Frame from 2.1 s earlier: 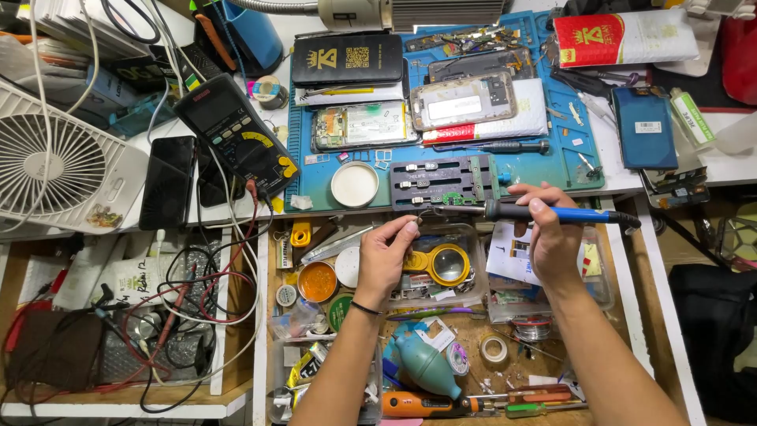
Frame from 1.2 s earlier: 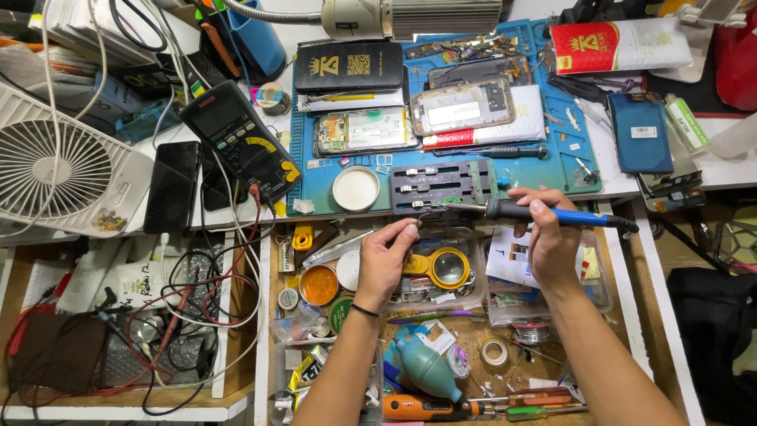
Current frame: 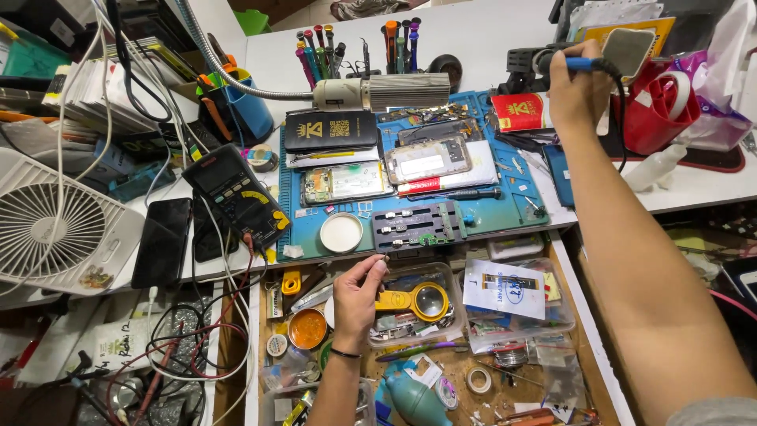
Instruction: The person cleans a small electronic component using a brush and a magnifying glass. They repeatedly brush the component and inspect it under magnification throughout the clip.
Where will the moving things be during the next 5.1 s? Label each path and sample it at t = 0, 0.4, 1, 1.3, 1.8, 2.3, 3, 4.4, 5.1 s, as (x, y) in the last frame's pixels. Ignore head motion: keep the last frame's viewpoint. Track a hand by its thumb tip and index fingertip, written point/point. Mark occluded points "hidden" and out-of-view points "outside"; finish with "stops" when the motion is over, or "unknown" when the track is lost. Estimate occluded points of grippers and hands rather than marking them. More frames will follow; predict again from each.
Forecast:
blue-handled soldering iron: (568, 63) (572, 78) stops
small electronic component: (388, 256) (395, 254) (417, 273) (435, 284) (449, 292) (449, 296) (448, 291) (452, 286) (493, 259)
metal tweezers: hidden hidden hidden hidden (428, 316) (429, 326) (425, 297) (426, 289) (376, 262)
left hand: (383, 265)/(386, 257) (388, 265)/(393, 257) (415, 283)/(416, 274) (430, 293)/(434, 288) (438, 302)/(447, 298) (440, 306)/(450, 302) (438, 294)/(441, 288) (435, 294)/(435, 282) (379, 273)/(377, 259)
right hand: (563, 51)/(566, 59) (550, 93)/(568, 75) (464, 278)/(453, 274) (462, 286)/(456, 278) (455, 299)/(456, 291) (454, 302)/(458, 294) (458, 298)/(457, 289) (490, 268)/(485, 277) (501, 255)/(494, 258)

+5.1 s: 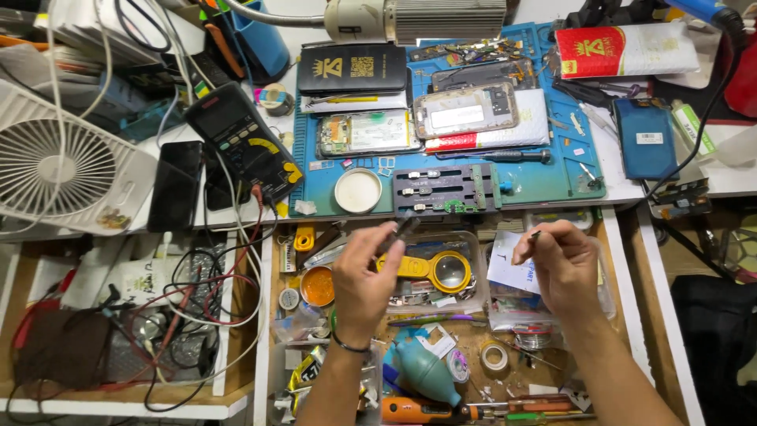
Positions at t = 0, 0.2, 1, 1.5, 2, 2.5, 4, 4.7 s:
small electronic component: (532, 239) (514, 226) (554, 201) (568, 196) (563, 198) (563, 199) hidden (447, 282)
metal tweezers: (395, 235) (341, 226) (331, 266) stops
translucent plastic squeeze bottle: (739, 144) (739, 144) (739, 144) (739, 144) (739, 144) (739, 144) (601, 242) (376, 297)
left hand: (398, 245)/(397, 229) (347, 231)/(346, 207) (461, 299)/(479, 299) (450, 317)/(469, 328) (414, 307)/(420, 327) (424, 273)/(441, 265) (629, 271)/(627, 211) (390, 341)/(403, 299)
right hand: (542, 236)/(534, 238) (519, 225)/(516, 229) (558, 199)/(550, 204) (573, 193)/(564, 200) (569, 196)/(559, 201) (571, 198)/(562, 201) (553, 214)/(540, 195) (448, 283)/(447, 286)

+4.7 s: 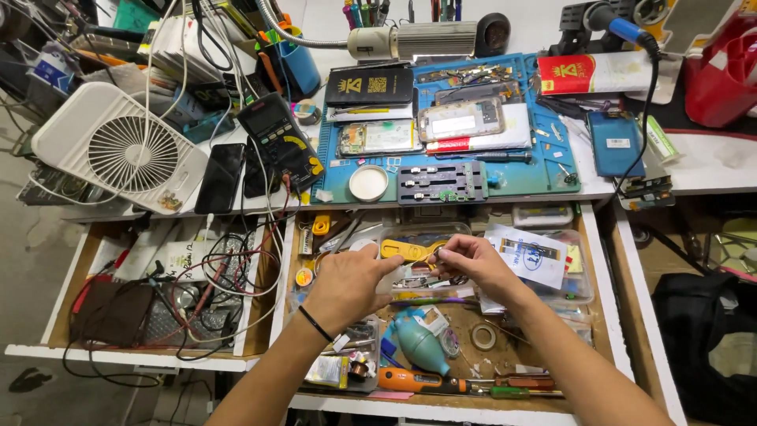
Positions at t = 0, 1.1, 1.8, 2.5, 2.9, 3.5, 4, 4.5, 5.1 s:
small electronic component: (436, 252) (437, 252) (455, 230) hidden hidden (443, 229) (458, 235) (447, 239) (452, 234)
translucent plastic squeeze bottle: (376, 263) (385, 260) (336, 199) (534, 161) stops
left hand: (385, 299)/(398, 263) (386, 295)/(404, 260) (355, 207)/(335, 186) (539, 177)/(536, 144) (521, 192)/(512, 141) (427, 230)/(427, 215) (421, 224)/(428, 209) (444, 239)/(446, 230) (444, 228)/(452, 226)
right hand: (437, 252)/(437, 257) (439, 252)/(438, 254) (461, 230)/(457, 229) (447, 265)/(446, 261) (452, 258)/(446, 248) (449, 230)/(446, 231) (463, 234)/(458, 233) (449, 240)/(444, 240) (456, 235)/(451, 243)

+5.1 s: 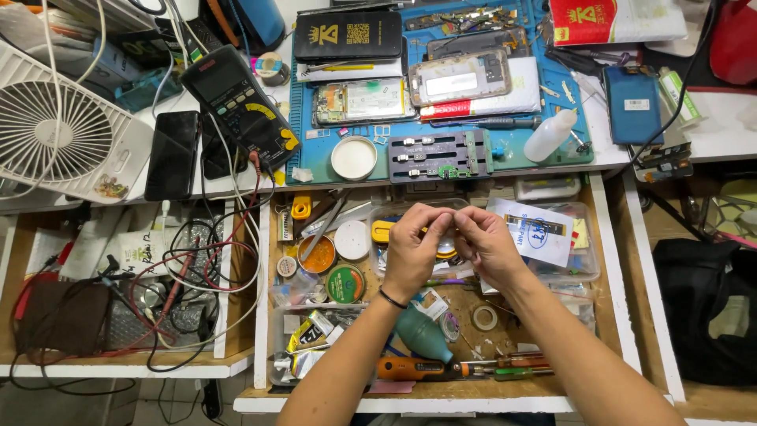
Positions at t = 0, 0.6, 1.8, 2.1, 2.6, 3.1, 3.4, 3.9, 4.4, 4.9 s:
small electronic component: (454, 217) (454, 216) (447, 240) (445, 236) (449, 229) (452, 231) (452, 229) (455, 229) (448, 234) (448, 235)
left hand: (449, 214)/(456, 210) (451, 221)/(455, 212) (444, 244)/(448, 245) (446, 239)/(447, 242) (439, 231)/(447, 224) (446, 238)/(448, 225) (447, 233)/(445, 242) (450, 238)/(454, 222) (445, 240)/(447, 235) (446, 242)/(448, 240)
right hand: (457, 216)/(451, 224) (456, 216)/(451, 219) (450, 238)/(447, 247) (449, 236)/(443, 242) (453, 228)/(445, 235) (458, 225)/(451, 235) (460, 225)/(453, 234) (460, 227)/(455, 238) (450, 231)/(447, 239) (450, 233)/(445, 239)

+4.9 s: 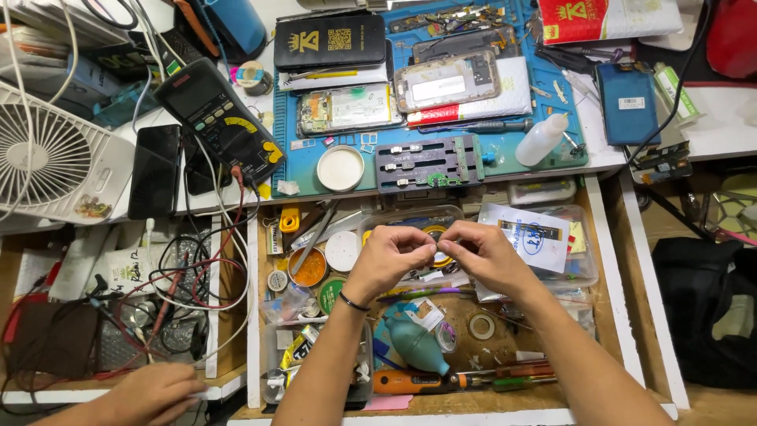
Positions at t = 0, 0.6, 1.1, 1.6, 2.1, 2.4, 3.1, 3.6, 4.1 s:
small electronic component: (438, 244) (441, 236) (445, 236) (448, 232) (450, 233) (448, 232) (444, 235) (444, 231) (438, 239)
left hand: (436, 251)/(438, 249) (437, 238)/(440, 232) (444, 244)/(445, 228) (446, 239)/(449, 232) (447, 237)/(451, 230) (444, 238)/(449, 232) (442, 241)/(444, 235) (439, 239)/(438, 224) (435, 242)/(437, 237)
right hand: (440, 242)/(435, 248) (444, 236)/(438, 243) (452, 233)/(445, 242) (451, 230)/(445, 238) (452, 232)/(447, 238) (451, 231)/(445, 238) (449, 233)/(441, 238) (452, 230)/(443, 235) (439, 238)/(431, 242)

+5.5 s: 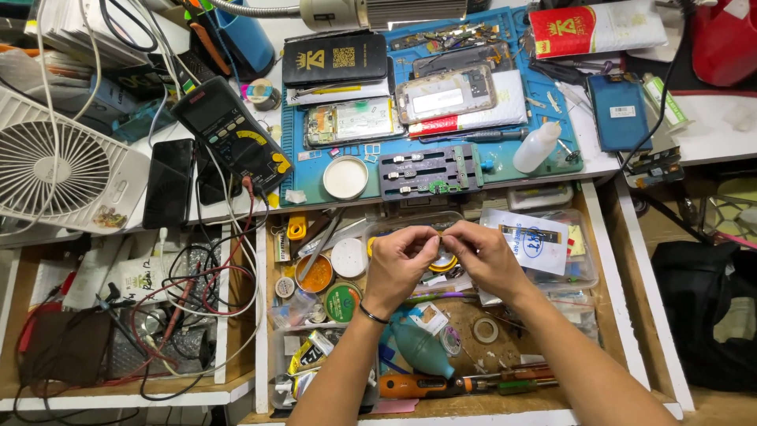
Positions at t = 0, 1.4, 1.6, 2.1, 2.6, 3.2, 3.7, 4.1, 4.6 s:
small electronic component: (441, 237) (440, 241) (440, 240) (439, 241) (439, 241) (458, 226) (459, 214) stops
left hand: (438, 239)/(439, 235) (440, 245)/(441, 241) (440, 246)/(443, 243) (439, 246)/(440, 244) (442, 245)/(440, 246) (436, 238)/(433, 248) (474, 271)/(487, 241) unknown
right hand: (441, 237)/(435, 244) (442, 240)/(439, 253) (442, 238)/(441, 255) (443, 238)/(442, 259) (441, 239)/(439, 255) (464, 222)/(457, 237) (465, 213)/(465, 226) (467, 210)/(459, 223) (462, 209)/(454, 224)

